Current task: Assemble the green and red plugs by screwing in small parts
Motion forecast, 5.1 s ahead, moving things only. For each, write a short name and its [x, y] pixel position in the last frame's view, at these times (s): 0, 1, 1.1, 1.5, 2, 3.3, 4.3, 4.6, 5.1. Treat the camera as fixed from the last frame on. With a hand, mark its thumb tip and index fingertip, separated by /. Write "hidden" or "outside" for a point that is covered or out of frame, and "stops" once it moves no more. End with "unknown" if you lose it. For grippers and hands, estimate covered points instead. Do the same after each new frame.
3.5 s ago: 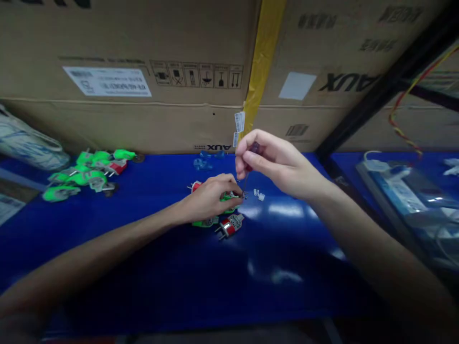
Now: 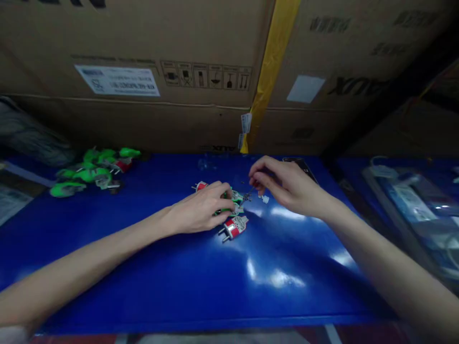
small screwdriver: [255, 183] [250, 190] [250, 190] [249, 192] [250, 194] [246, 195] stops
right hand: [254, 176]/[252, 182] [247, 184]/[245, 188] [247, 189]/[243, 191] [248, 194]/[245, 196] [251, 193]/[250, 196] [245, 188]/[244, 192] [246, 191]/[241, 195] [246, 188]/[245, 193] [248, 196]/[241, 200]

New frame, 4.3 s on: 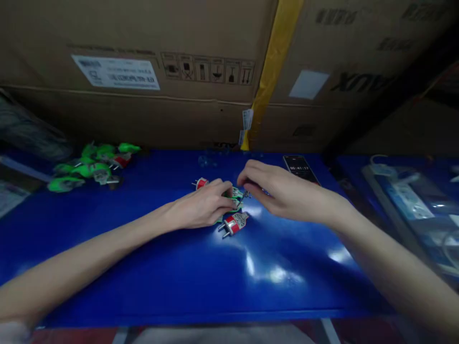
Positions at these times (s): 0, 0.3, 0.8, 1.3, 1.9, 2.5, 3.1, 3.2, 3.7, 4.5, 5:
right hand: [247, 187]/[242, 191] [247, 185]/[246, 189] [249, 192]/[242, 196] [250, 191]/[246, 194] [249, 193]/[243, 196] [247, 190]/[241, 195] [248, 183]/[243, 184] [248, 189]/[240, 191] [249, 193]/[239, 196] [249, 180]/[246, 181] [247, 184]/[245, 187]

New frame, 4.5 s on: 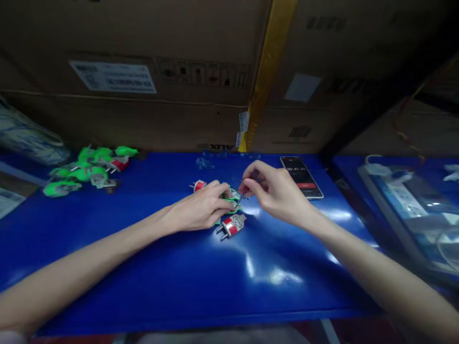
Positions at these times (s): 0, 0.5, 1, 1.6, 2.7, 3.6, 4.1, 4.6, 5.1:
small screwdriver: [245, 190] [243, 191] [243, 193] [243, 195] [243, 194] [242, 191] [251, 186] [270, 183] [264, 185]
left hand: [230, 209]/[235, 213] [230, 210]/[235, 213] [230, 209]/[235, 213] [230, 210]/[236, 212] [231, 211]/[236, 213] [231, 212]/[235, 214] [231, 212]/[237, 212] [236, 226]/[236, 214] [231, 232]/[237, 226]
right hand: [246, 182]/[243, 183] [244, 186]/[242, 189] [244, 191]/[240, 196] [246, 195]/[236, 202] [245, 188]/[240, 193] [243, 191]/[238, 196] [250, 182]/[249, 182] [262, 188]/[261, 188] [257, 194]/[256, 191]

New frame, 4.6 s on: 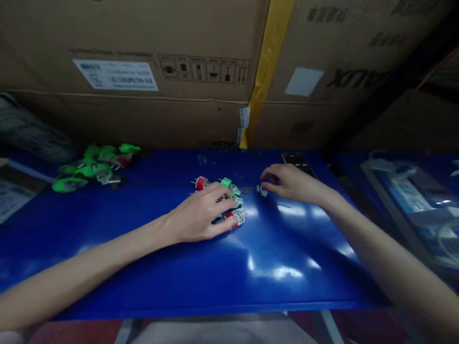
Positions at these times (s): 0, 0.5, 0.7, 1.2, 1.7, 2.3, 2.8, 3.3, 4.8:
small screwdriver: [271, 179] [264, 181] [263, 181] [261, 181] [257, 189] [252, 203] [252, 206] [254, 208] [270, 160]
left hand: [236, 220]/[237, 209] [232, 226]/[237, 220] [230, 223]/[236, 219] [230, 223]/[236, 216] [229, 222]/[233, 216] [229, 223]/[234, 215] [229, 222]/[234, 215] [229, 222]/[233, 216] [233, 225]/[237, 213]
right hand: [263, 184]/[262, 183] [258, 189]/[257, 187] [258, 189]/[255, 187] [255, 190]/[254, 190] [243, 197]/[240, 195] [236, 213]/[239, 213] [237, 213]/[238, 214] [239, 217]/[242, 215] [261, 164]/[256, 170]

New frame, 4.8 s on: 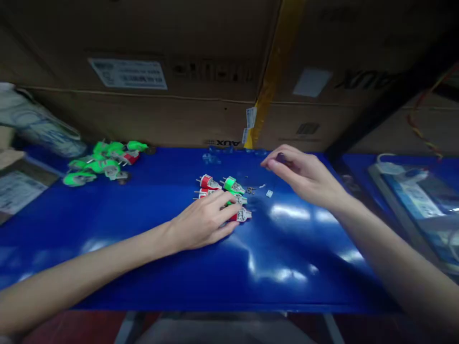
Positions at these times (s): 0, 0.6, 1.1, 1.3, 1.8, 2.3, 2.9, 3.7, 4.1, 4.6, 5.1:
small screwdriver: [276, 160] [264, 168] [271, 159] [273, 162] [270, 171] [271, 178] [264, 182] [256, 197] [255, 195] stops
left hand: [237, 223]/[241, 211] [239, 197]/[244, 195] [245, 195]/[249, 190] [252, 198]/[255, 189] [251, 193]/[250, 195] [247, 204]/[247, 197] [238, 221]/[247, 217] stops
right hand: [267, 163]/[262, 169] [254, 170]/[256, 177] [260, 162]/[262, 170] [266, 156]/[266, 166] [264, 168]/[262, 172] [265, 176]/[264, 179] [257, 183]/[257, 187] [254, 195]/[247, 195] [253, 191]/[245, 194] [252, 185]/[251, 189] [252, 192]/[246, 197]

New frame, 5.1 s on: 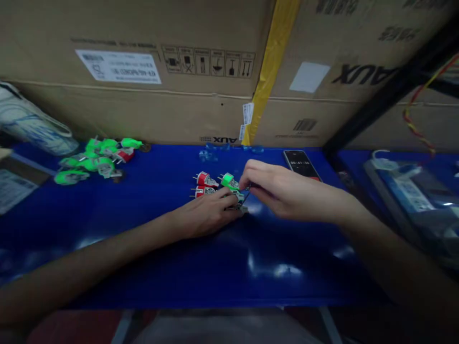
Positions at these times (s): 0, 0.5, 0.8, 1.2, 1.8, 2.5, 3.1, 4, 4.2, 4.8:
right hand: [249, 189]/[243, 193] [248, 183]/[246, 185] [250, 182]/[248, 184] [247, 182]/[244, 185] [248, 180]/[247, 182] [251, 181]/[242, 184] [251, 179]/[245, 183] [256, 186]/[245, 191] [257, 183]/[251, 189] [257, 181]/[251, 185]

